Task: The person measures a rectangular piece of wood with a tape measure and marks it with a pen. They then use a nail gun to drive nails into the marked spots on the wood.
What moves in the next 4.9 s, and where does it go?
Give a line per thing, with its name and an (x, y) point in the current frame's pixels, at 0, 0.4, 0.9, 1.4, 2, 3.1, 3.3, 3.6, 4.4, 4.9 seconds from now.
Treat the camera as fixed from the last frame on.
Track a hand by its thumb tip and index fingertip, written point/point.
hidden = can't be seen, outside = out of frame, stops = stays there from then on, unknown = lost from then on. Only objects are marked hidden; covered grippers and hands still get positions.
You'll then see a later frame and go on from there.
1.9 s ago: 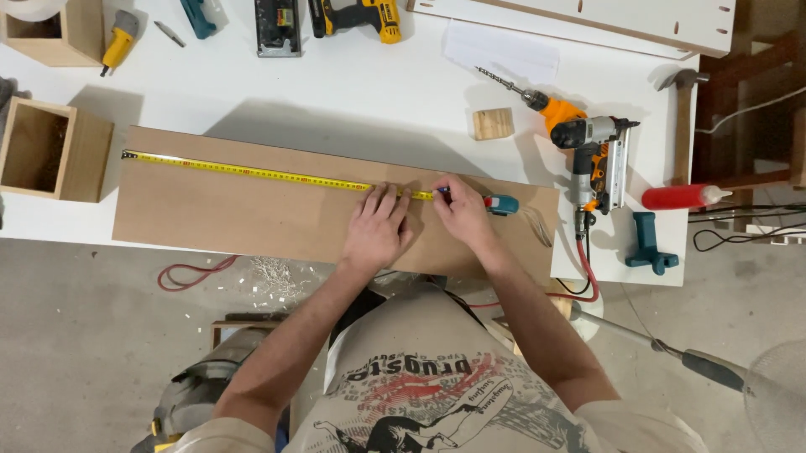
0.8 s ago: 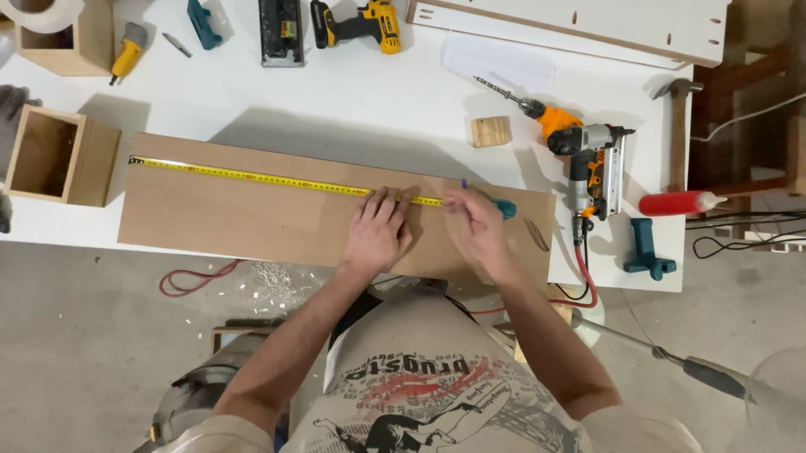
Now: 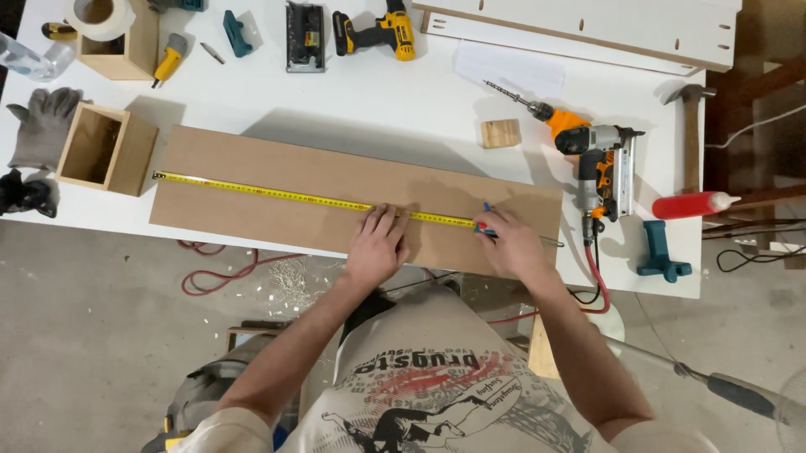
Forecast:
teal tape measure with yellow blade: (486, 226) (490, 230) (491, 229) (487, 225) (502, 223) (503, 222) (502, 223) (490, 222) (484, 251) (484, 253)
small blue pen: (486, 209) (492, 211) (492, 208) (489, 204) (444, 213) (444, 211) (444, 211) hidden hidden hidden
left hand: (403, 237)/(408, 212) (409, 241)/(414, 214) (409, 238)/(414, 211) (414, 238)/(420, 210) (414, 237)/(421, 210) (415, 237)/(421, 208) (415, 237)/(422, 208) (414, 236)/(422, 206) (410, 268)/(417, 240) (408, 267)/(416, 239)
right hand: (477, 235)/(475, 219) (483, 238)/(482, 224) (482, 236)/(482, 220) (480, 221)/(472, 206) (435, 215)/(436, 207) (436, 213)/(438, 208) (437, 212)/(438, 207) (480, 222)/(477, 206) (482, 261)/(476, 251) (483, 260)/(473, 246)

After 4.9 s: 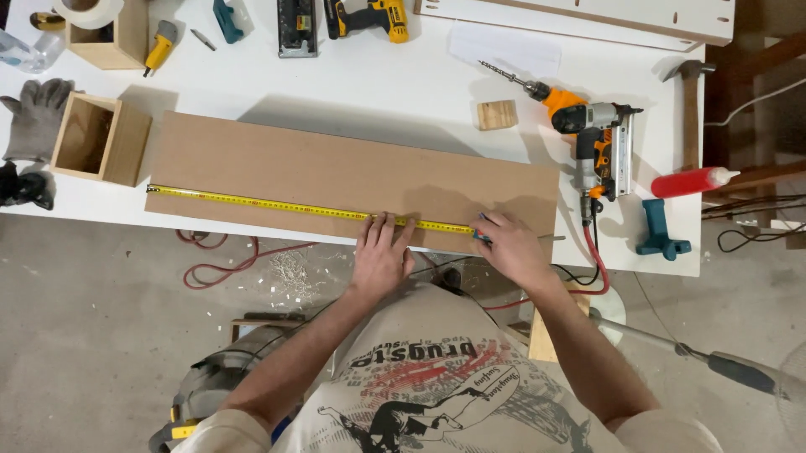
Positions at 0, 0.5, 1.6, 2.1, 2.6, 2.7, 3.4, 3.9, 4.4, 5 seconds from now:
teal tape measure with yellow blade: (482, 233) (484, 232) (496, 233) (496, 233) (499, 231) (501, 226) (517, 186) (482, 158) (439, 115) (440, 117)
small blue pen: hidden hidden (434, 222) (434, 223) hidden hidden hidden hidden hidden (447, 76)
left hand: (406, 249)/(413, 220) (404, 249)/(414, 220) (408, 250)/(416, 219) (407, 250)/(417, 221) (406, 251)/(417, 220) (407, 248)/(416, 220) (391, 159)/(388, 154) (464, 159)/(472, 145) (394, 162)/(385, 136) (394, 159)/(386, 137)
right hand: (481, 240)/(471, 226) (470, 241)/(471, 215) (429, 222)/(429, 216) (429, 221)/(429, 217) (435, 218)/(429, 212) (460, 220)/(447, 207) (501, 179)/(504, 171) (475, 157)/(481, 142) (431, 132)/(439, 105) (515, 97)/(522, 96)

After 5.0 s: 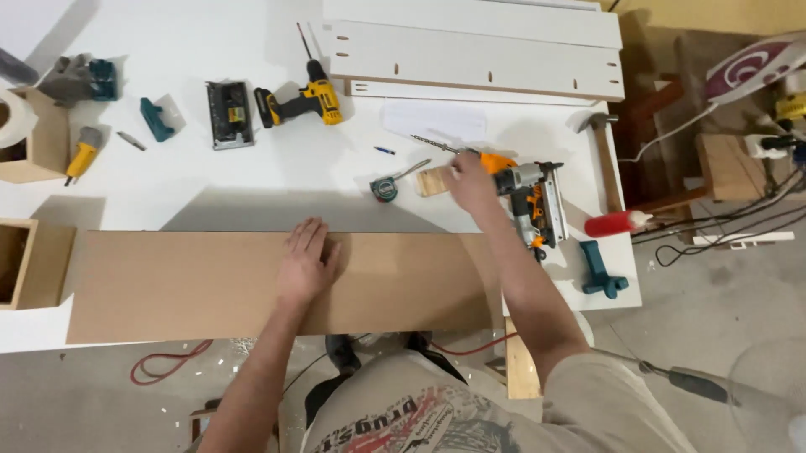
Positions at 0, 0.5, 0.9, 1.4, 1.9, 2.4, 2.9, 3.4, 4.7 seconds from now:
gray and black pneumatic nail gun: (528, 194) (535, 190) (568, 233) (420, 233) (419, 227) (458, 232) (424, 226) (421, 225) (424, 248)
left hand: (337, 245)/(325, 226) (321, 234)/(319, 223) (337, 241)/(340, 228) (369, 255)/(377, 241) (372, 248)/(379, 238) (371, 273)/(372, 263) (356, 257)/(377, 242) (358, 256)/(378, 242) (362, 267)/(379, 252)
right hand: (445, 170)/(452, 167) (523, 221)/(534, 206) (563, 268)/(607, 290) (404, 271)/(432, 244) (404, 261)/(431, 240) (441, 263)/(459, 248) (407, 260)/(429, 234) (405, 261)/(429, 238) (407, 283)/(433, 258)

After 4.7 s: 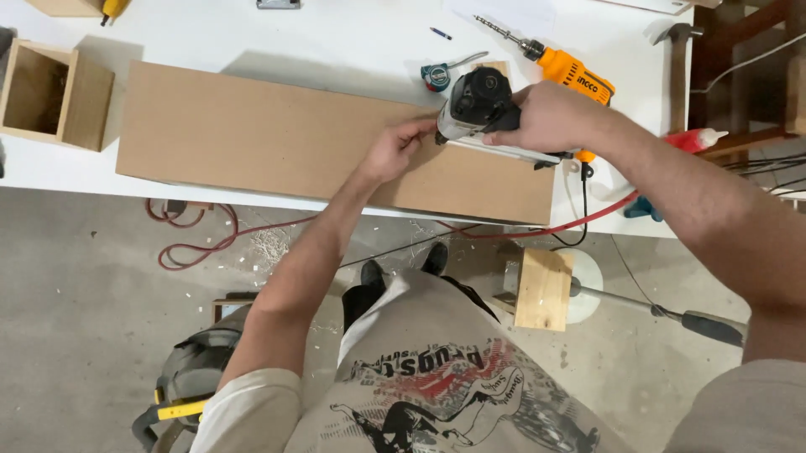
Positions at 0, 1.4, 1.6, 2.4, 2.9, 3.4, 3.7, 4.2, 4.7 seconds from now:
gray and black pneumatic nail gun: (496, 116) (483, 128) (483, 134) (482, 165) (480, 166) (492, 167) (601, 235) (653, 247) (659, 45)
left hand: (419, 140)/(440, 125) (414, 149)/(431, 136) (413, 148)/(432, 136) (415, 176)/(434, 167) (416, 175)/(431, 167) (410, 172)/(429, 164) (404, 153)/(392, 112) (519, 286)/(520, 284) (469, 257)/(457, 265)
right hand: (481, 140)/(507, 125) (474, 152)/(504, 144) (472, 152)/(502, 145) (464, 185)/(496, 178) (469, 189)/(498, 180) (468, 188)/(501, 170) (584, 255)/(585, 270) (664, 257)/(645, 249) (636, 56)/(641, 63)

